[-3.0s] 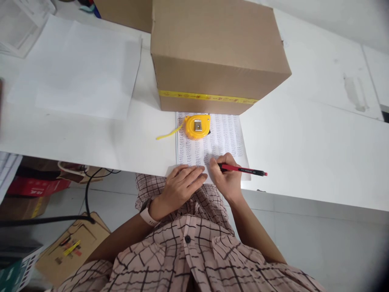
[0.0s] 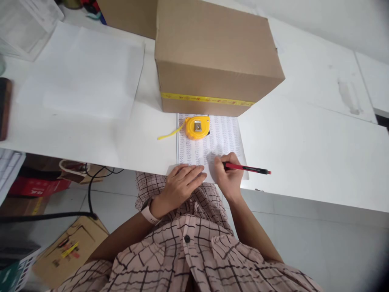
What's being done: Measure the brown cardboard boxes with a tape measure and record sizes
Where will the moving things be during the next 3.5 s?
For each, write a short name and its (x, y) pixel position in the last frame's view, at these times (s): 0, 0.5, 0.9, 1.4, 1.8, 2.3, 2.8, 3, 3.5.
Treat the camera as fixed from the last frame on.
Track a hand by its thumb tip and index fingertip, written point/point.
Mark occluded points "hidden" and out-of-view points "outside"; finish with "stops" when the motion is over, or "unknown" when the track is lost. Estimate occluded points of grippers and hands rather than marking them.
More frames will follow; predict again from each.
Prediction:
yellow tape measure: (198, 127) (198, 127) (217, 129) outside (115, 3) (111, 8) (134, 62) (200, 156) (224, 127)
red and black pen: (246, 168) (234, 155) stops
left hand: (200, 179)/(206, 176) (197, 143)/(200, 123) (225, 138)/(221, 114) outside outside outside (142, 36)/(158, 50) (230, 162)/(224, 130) (288, 101)/(260, 112)
right hand: (217, 157)/(222, 166) (239, 145)/(230, 137) (258, 121)/(235, 122) (299, 6)/(308, 21) (265, 34)/(271, 35) (260, 35)/(267, 51) outside/(284, 14) outside outside/(230, 6)

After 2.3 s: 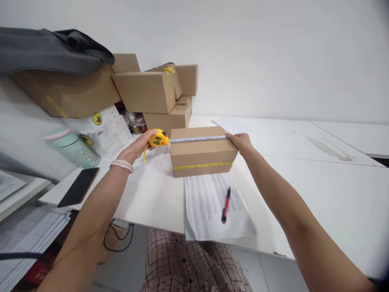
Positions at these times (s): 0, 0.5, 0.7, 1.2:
yellow tape measure: (158, 139) (164, 155) (201, 207) (216, 184)
left hand: (159, 132)/(162, 135) (169, 153)/(174, 152) (206, 200)/(208, 184) (221, 169)/(224, 173)
right hand: (225, 134)/(232, 140) (229, 122)/(231, 128) (209, 121)/(212, 127) (198, 125)/(206, 129)

